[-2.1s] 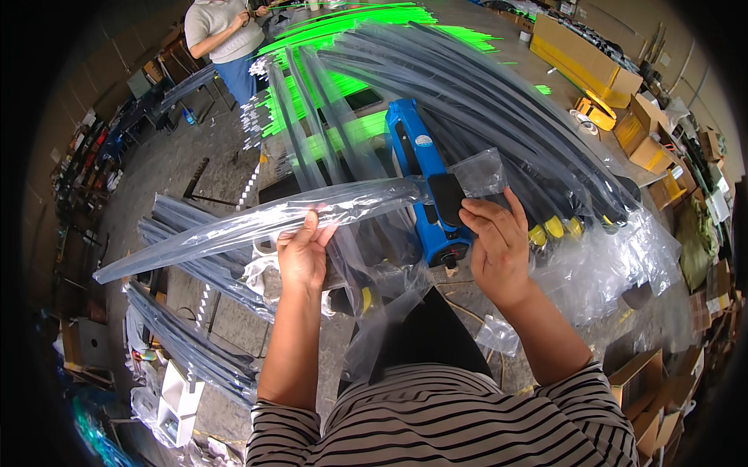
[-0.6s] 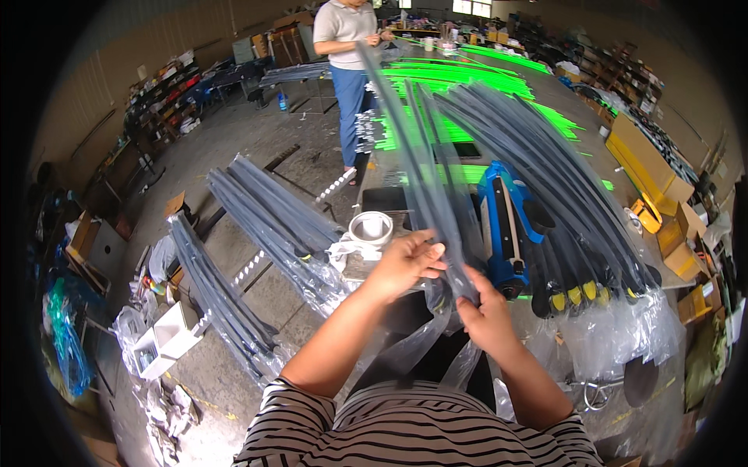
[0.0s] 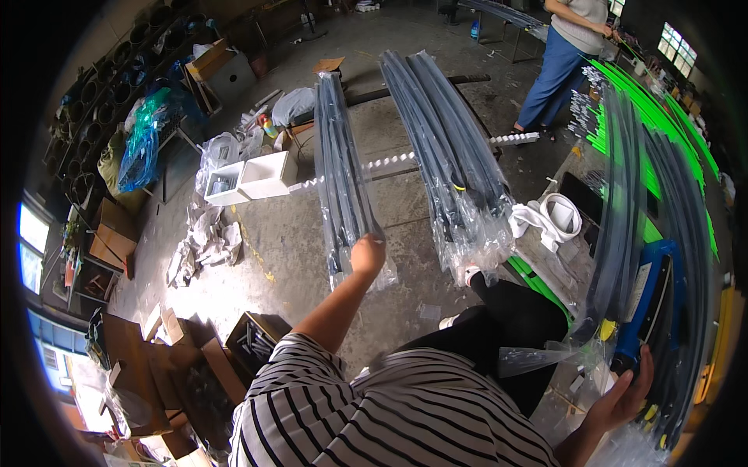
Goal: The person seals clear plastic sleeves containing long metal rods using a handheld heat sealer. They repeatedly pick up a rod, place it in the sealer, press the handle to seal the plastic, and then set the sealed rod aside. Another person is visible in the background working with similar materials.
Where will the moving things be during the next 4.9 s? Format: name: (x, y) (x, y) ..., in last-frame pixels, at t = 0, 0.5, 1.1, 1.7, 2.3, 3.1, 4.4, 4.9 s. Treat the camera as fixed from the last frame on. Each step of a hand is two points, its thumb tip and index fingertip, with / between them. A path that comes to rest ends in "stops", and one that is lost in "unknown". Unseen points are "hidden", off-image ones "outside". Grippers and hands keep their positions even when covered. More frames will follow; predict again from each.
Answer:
long dark rod in clear plastic sleeve: (335, 175) (335, 172) (422, 139) (531, 165) (503, 221) (495, 230) (513, 294) (538, 301)
left hand: (384, 243)/(376, 240) (368, 241)/(346, 236) (478, 289)/(473, 276) (432, 127)/(467, 130) (491, 185)/(486, 203) (440, 150)/(446, 157) (328, 161)/(340, 160) (321, 158)/(333, 155)
right hand: (630, 371)/(645, 353) (615, 383)/(618, 371) (547, 366)/(562, 347) (545, 435)/(547, 427) (546, 442)/(545, 449) (545, 452)/(545, 454) (639, 421)/(642, 420) (661, 431)/(655, 428)

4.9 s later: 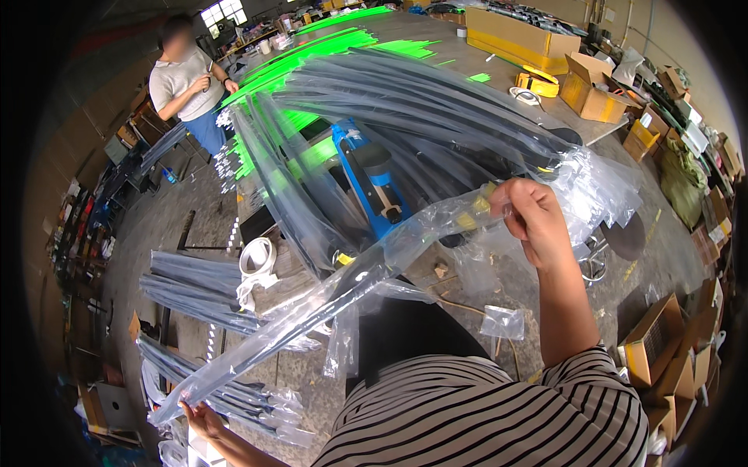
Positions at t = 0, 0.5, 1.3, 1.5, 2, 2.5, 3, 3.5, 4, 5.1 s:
long dark rod in clear plastic sleeve: (313, 311) (311, 332) (234, 341) (233, 339) (239, 331) (257, 326) (255, 329) (256, 316) (239, 331) (223, 335)
left hand: (180, 402)/(181, 394) (178, 407)/(178, 397) (182, 374)/(186, 367) (190, 363)/(194, 355) (235, 336)/(240, 324) (238, 344)/(236, 333) (223, 355)/(219, 349) (227, 346)/(222, 335) (236, 346)/(228, 332) (244, 333)/(235, 329)
right hand: (505, 190)/(499, 200) (505, 190)/(492, 190) (458, 229)/(436, 201) (454, 237)/(436, 198) (428, 277)/(412, 227) (442, 251)/(409, 202) (465, 221)/(455, 217) (401, 268)/(391, 271) (380, 255)/(372, 257) (443, 201)/(434, 207)

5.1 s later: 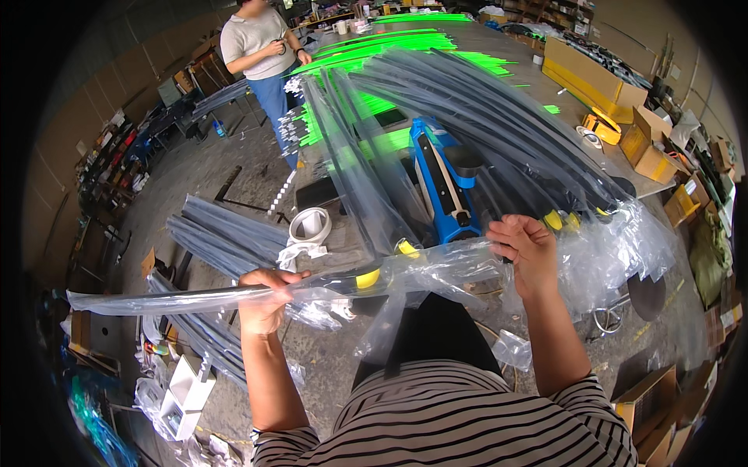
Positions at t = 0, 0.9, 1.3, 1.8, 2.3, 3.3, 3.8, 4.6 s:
long dark rod in clear plastic sleeve: (269, 292) (309, 217) (322, 211) (325, 208) (328, 203) (329, 206) (309, 214) (342, 169)
left hand: (290, 295)/(280, 289) (351, 215)/(346, 214) (362, 209)/(359, 204) (364, 205)/(360, 203) (363, 202)/(359, 201) (365, 206)/(359, 203) (345, 212)/(341, 210) (384, 222)/(382, 200)
right hand: (514, 217)/(501, 221) (506, 171)/(511, 184) (513, 158)/(521, 158) (499, 194)/(478, 165) (497, 205)/(476, 185) unknown

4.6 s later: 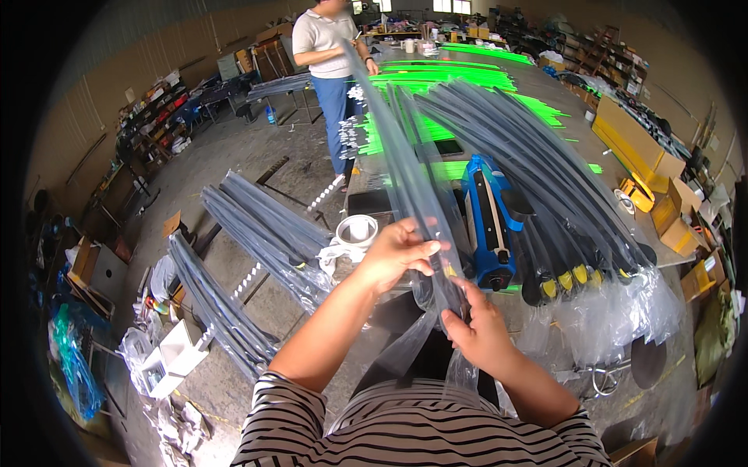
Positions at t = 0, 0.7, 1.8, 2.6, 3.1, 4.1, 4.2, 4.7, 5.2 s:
long dark rod in clear plastic sleeve: hidden (231, 308) (235, 283) (247, 202) (279, 258) (340, 309) (335, 307) (334, 294) (332, 285)
left hand: (437, 244)/(435, 223) (303, 344)/(300, 344) (286, 310)/(289, 313) (426, 391)/(416, 365) (272, 241)/(289, 244) (317, 298)/(316, 293) (308, 298)/(309, 291) (269, 301)/(274, 286) (254, 298)/(258, 284)
right hand: (445, 316)/(454, 285) (473, 387)/(467, 384) (454, 379)/(452, 374) (413, 354)/(408, 350) (512, 369)/(515, 368) (538, 321)/(509, 307) (518, 346)/(509, 322) (585, 297)/(583, 292) (579, 290)/(574, 279)

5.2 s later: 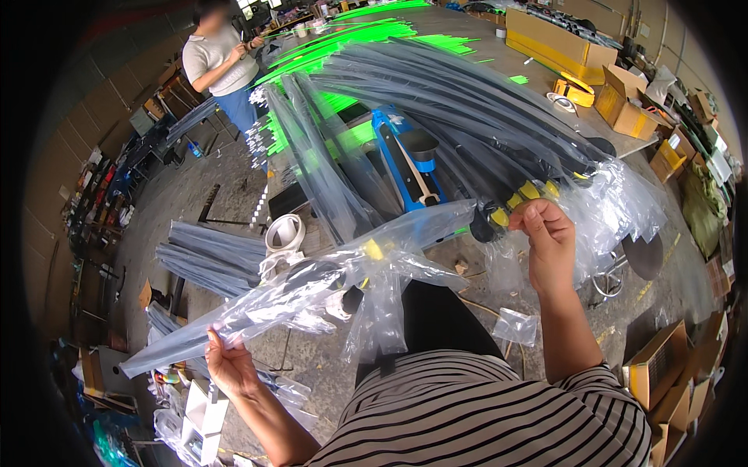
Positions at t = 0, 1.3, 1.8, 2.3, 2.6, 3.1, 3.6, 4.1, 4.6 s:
long dark rod in clear plastic sleeve: (286, 294) (297, 312) (292, 307) (281, 255) (278, 229) (289, 215) (283, 217) (286, 214) (288, 212)
left hand: (213, 339)/(211, 325) (226, 347)/(215, 329) (232, 335)/(225, 320) (247, 277)/(241, 262) (258, 242)/(255, 233) (275, 224)/(274, 216) (283, 219)/(280, 211) stops
right hand: (527, 212)/(517, 201) (487, 215)/(480, 235) (489, 204)/(479, 201) (473, 170)/(471, 180) (468, 155)/(464, 165) (477, 141)/(481, 143) (463, 151)/(443, 128) (460, 179)/(437, 166) (455, 197)/(440, 188)

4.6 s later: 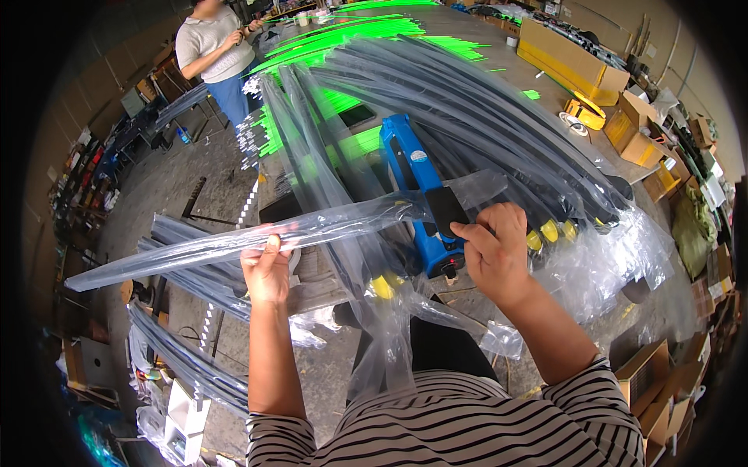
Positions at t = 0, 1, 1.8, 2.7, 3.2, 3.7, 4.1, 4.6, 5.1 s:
long dark rod in clear plastic sleeve: (284, 233) (248, 274) (319, 233) (331, 198) hidden hidden hidden hidden hidden
left hand: (275, 239)/(271, 226) (221, 283)/(215, 267) (295, 285)/(304, 254) (308, 328)/(315, 318) (304, 367)/(311, 369) (308, 377)/(317, 381) (317, 377)/(325, 381) (322, 376)/(330, 380) (272, 386)/(264, 395)
right hand: (477, 237)/(464, 227) (510, 264)/(515, 234) (412, 355)/(403, 323) (405, 267)/(405, 236) (526, 460)/(518, 436) unknown

